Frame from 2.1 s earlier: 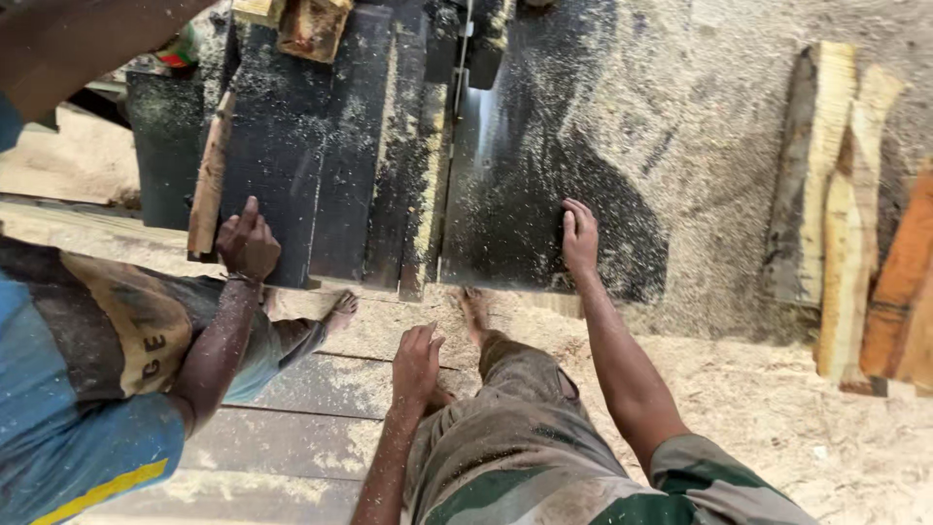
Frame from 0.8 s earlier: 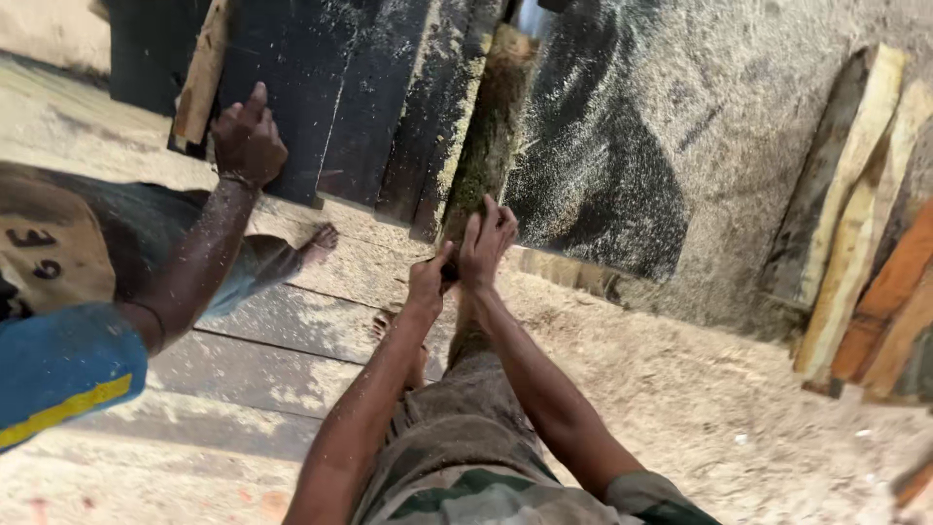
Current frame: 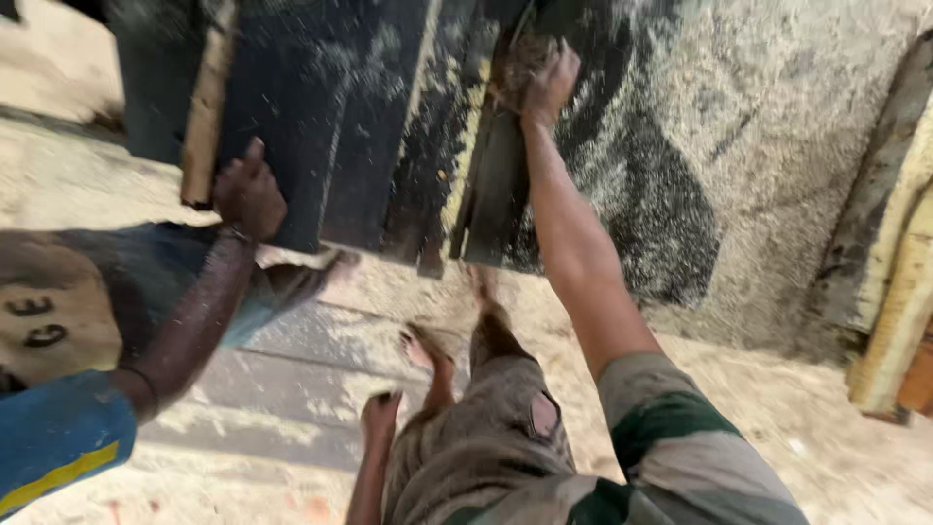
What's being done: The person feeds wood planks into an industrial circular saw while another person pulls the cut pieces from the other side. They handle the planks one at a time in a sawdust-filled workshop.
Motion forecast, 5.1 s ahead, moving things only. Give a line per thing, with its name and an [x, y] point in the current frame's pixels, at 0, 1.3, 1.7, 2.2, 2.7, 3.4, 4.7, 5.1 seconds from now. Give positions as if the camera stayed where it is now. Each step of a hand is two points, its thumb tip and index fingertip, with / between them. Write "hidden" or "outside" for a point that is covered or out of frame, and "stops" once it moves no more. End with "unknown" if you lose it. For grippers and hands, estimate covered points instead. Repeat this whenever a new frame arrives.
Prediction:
narrow yellow plank with pointed tip: [894, 314] [918, 284] [814, 273] [548, 270] [475, 191] [499, 101] hidden hidden
wide yellow plank with grey side: [885, 190] [885, 190] [885, 190] [885, 190] [885, 190] [885, 190] [901, 230] [777, 220]
left hand: [406, 377]/[396, 377] [453, 367]/[442, 366] [566, 319]/[551, 288] [468, 338]/[489, 357] [427, 290]/[437, 299] [475, 251]/[453, 212] [510, 335]/[502, 317] [587, 322]/[565, 291]
right hand: [564, 20]/[568, 5] [831, 333]/outside [700, 290]/[699, 282] [496, 295]/[556, 277] [444, 204]/[500, 179] [461, 155]/[511, 130] [810, 285]/[922, 288] [644, 299]/[664, 292]

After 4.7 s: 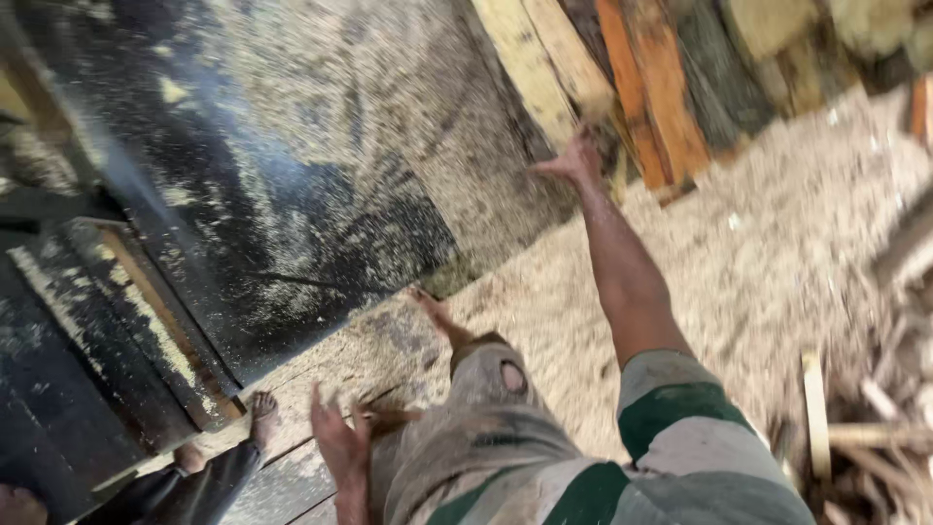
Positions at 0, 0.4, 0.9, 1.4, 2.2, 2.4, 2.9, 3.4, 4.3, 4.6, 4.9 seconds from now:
wide yellow plank with grey side: [525, 73] [417, 158] [336, 330] [210, 359] [155, 312] [150, 298] [101, 225] [157, 268] [248, 337] [191, 342] [147, 296]
left hand: [352, 394]/[334, 386] [378, 342]/[352, 330] [355, 423]/[354, 404] [274, 448]/[292, 428] [272, 420]/[228, 405] [252, 384]/[199, 369] [135, 281]/[64, 257] [266, 469]/[267, 464] [341, 458]/[310, 429] [312, 462]/[275, 436] [267, 384]/[205, 371]
right hand: [514, 163]/[588, 94] [384, 298]/[413, 268] [321, 398]/[364, 358] [214, 421]/[236, 356] [232, 380]/[237, 338] [197, 341]/[203, 302] [62, 202]/[77, 167] [221, 269]/[196, 231] [224, 378]/[258, 298] [153, 402]/[182, 313] [70, 317]/[98, 224]

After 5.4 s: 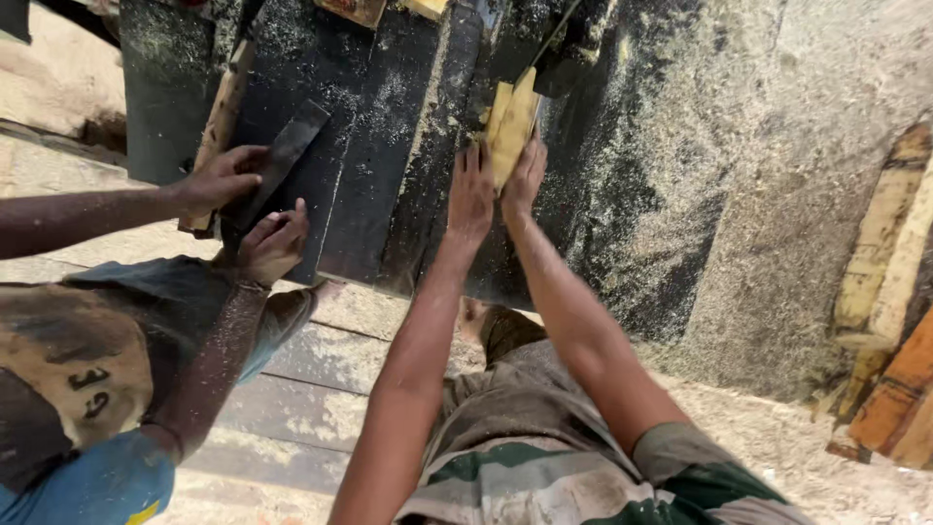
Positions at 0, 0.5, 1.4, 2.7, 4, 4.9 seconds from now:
wide yellow plank with grey side: [510, 124] [495, 179] [471, 268] hidden [579, 181] [478, 190]
left hand: [486, 165]/[484, 121] [445, 344]/[443, 332] [431, 413]/[429, 372] [442, 232]/[437, 192] [441, 396]/[424, 364] [467, 309]/[429, 302]
right hand: [539, 114]/[530, 100] [574, 70]/[576, 52] [438, 268]/[508, 242] [603, 257]/[600, 239] [555, 215]/[620, 201] [455, 203]/[488, 189]

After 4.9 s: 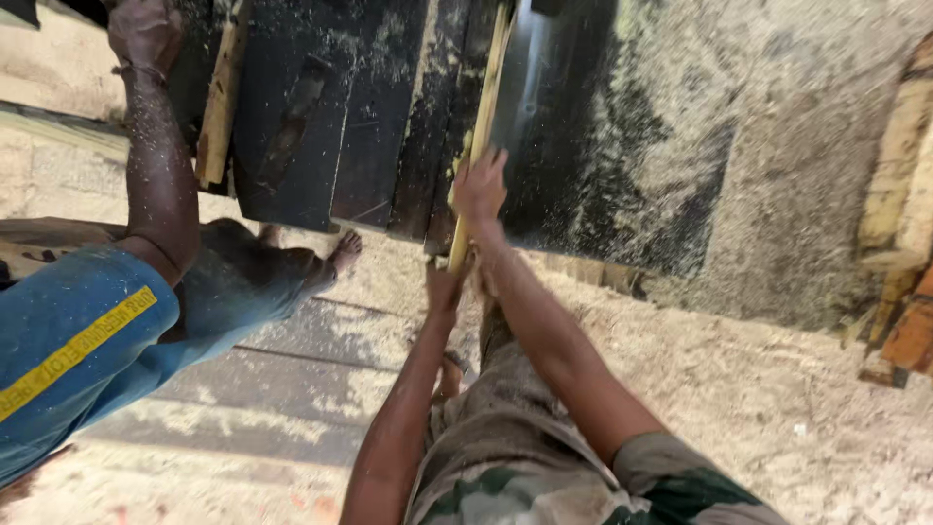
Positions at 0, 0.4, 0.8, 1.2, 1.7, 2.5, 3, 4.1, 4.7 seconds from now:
wide yellow plank with grey side: [483, 131] [486, 96] [488, 82] [496, 65] hidden hidden hidden hidden hidden
thick pale timber with flared end: [901, 163] [901, 163] [901, 163] [901, 163] [901, 163] [853, 172] [611, 232] [503, 145] [510, 114]
left hand: [481, 257]/[442, 258] [490, 198]/[442, 166] [496, 166]/[450, 128] [499, 143]/[443, 98] [435, 324]/[399, 300] [536, 347]/[517, 327] [562, 359]/[532, 294] [465, 262]/[462, 230] [486, 218]/[470, 181]
right hand: [460, 141]/[493, 126] [465, 82]/[496, 79] [543, 203]/[558, 162] [543, 223]/[562, 176] [673, 217]/[737, 191] [814, 216]/[826, 204] [555, 320]/[580, 277] [441, 218]/[530, 164] [467, 152]/[537, 107]

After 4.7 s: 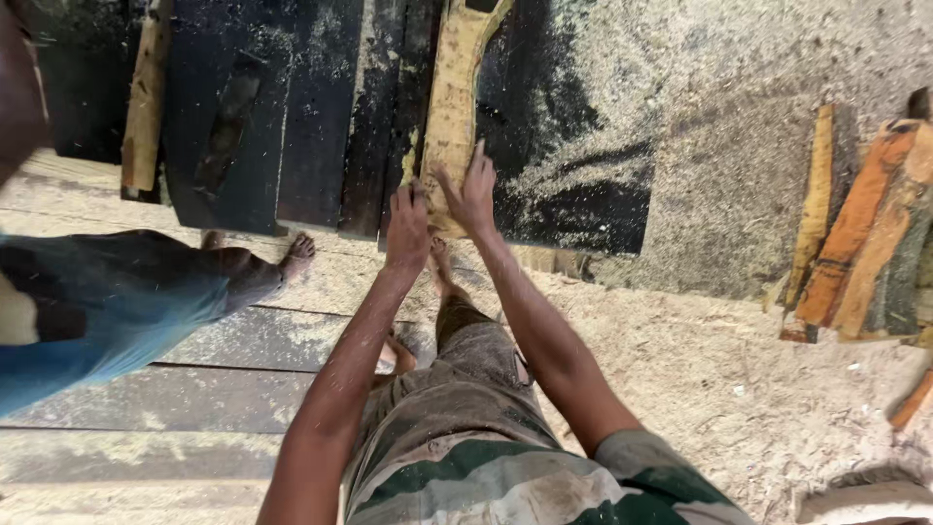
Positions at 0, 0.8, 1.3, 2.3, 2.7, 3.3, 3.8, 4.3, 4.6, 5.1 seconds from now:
thick pale timber with flared end: [455, 109] [458, 63] [464, 104] [474, 181] [439, 131] [441, 93] [446, 53] [496, 15] outside [444, 167]
left hand: [438, 213]/[420, 176] [437, 93]/[425, 47] [391, 284]/[373, 272] [433, 330]/[422, 286] [414, 260]/[417, 232] [427, 198]/[415, 150] [424, 102]/[414, 57] [406, 293]/[395, 277] [396, 309]/[388, 289] [431, 307]/[422, 279]
right hand: [415, 148]/[479, 102] [477, 15]/outside outside [431, 213]/[502, 168] [396, 158]/[463, 102] [468, 117]/[461, 106] outside outside [531, 16]/outside [401, 219]/[458, 172]

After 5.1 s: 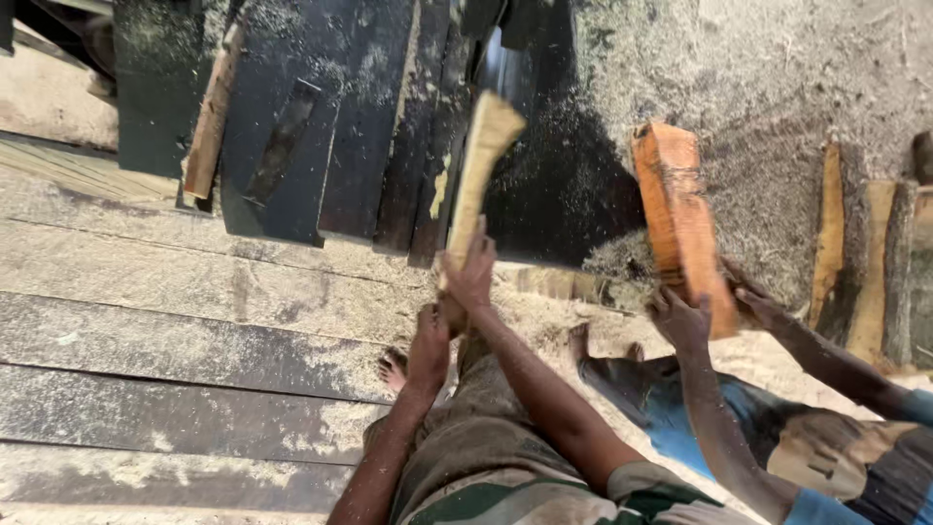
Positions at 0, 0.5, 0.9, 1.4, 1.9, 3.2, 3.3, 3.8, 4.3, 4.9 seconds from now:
thick pale timber with flared end: [474, 190] [472, 128] [469, 121] [485, 69] hidden hidden hidden hidden hidden hidden
orange wood block: [682, 226] [682, 226] [682, 226] [682, 226] [624, 217] [489, 86] [494, 74] [568, 37] stops
tapered yellow plank with dark streak: [837, 241] [837, 241] [837, 241] [837, 241] [837, 241] [837, 241] [837, 241] [691, 193] [555, 240] [466, 168]
left hand: [453, 327]/[446, 298] [453, 216]/[453, 190] [453, 196]/[451, 154] [444, 183]/[440, 151] [498, 345]/[494, 311] [460, 190]/[459, 148] [461, 169]/[467, 132] [483, 164]/[481, 132] [519, 366]/[495, 326] [451, 310]/[422, 285]
right hand: [431, 236]/[488, 192] [442, 110]/[495, 74] [499, 122]/[486, 119] [536, 107]/[580, 84] [584, 231]/[654, 200] [502, 111]/[515, 101] [506, 80]/[513, 79] [668, 208]/[744, 183] [525, 262]/[587, 248] [442, 188]/[506, 167]

